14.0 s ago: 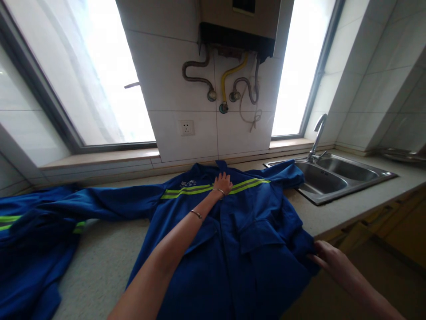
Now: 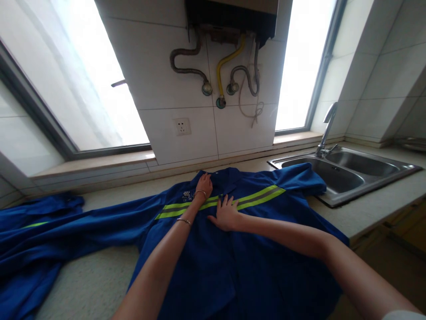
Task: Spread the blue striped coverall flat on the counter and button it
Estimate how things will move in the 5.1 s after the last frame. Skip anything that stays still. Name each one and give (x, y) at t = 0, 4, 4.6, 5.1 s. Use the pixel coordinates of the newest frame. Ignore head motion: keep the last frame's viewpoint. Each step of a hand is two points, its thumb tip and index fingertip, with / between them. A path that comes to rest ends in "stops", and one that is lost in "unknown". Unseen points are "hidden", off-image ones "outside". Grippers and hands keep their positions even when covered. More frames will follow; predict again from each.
blue coverall jacket with reflective stripes: (228, 244) hidden (232, 234) (231, 235)

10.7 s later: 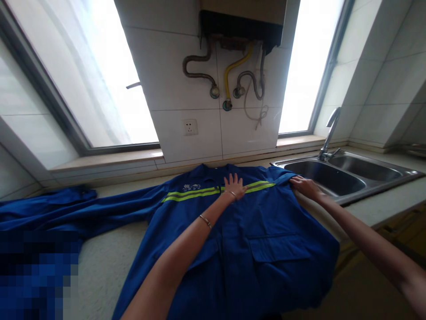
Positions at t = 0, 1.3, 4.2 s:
left hand: (247, 187)/(242, 181) (220, 187)/(219, 179) (205, 297)/(202, 301)

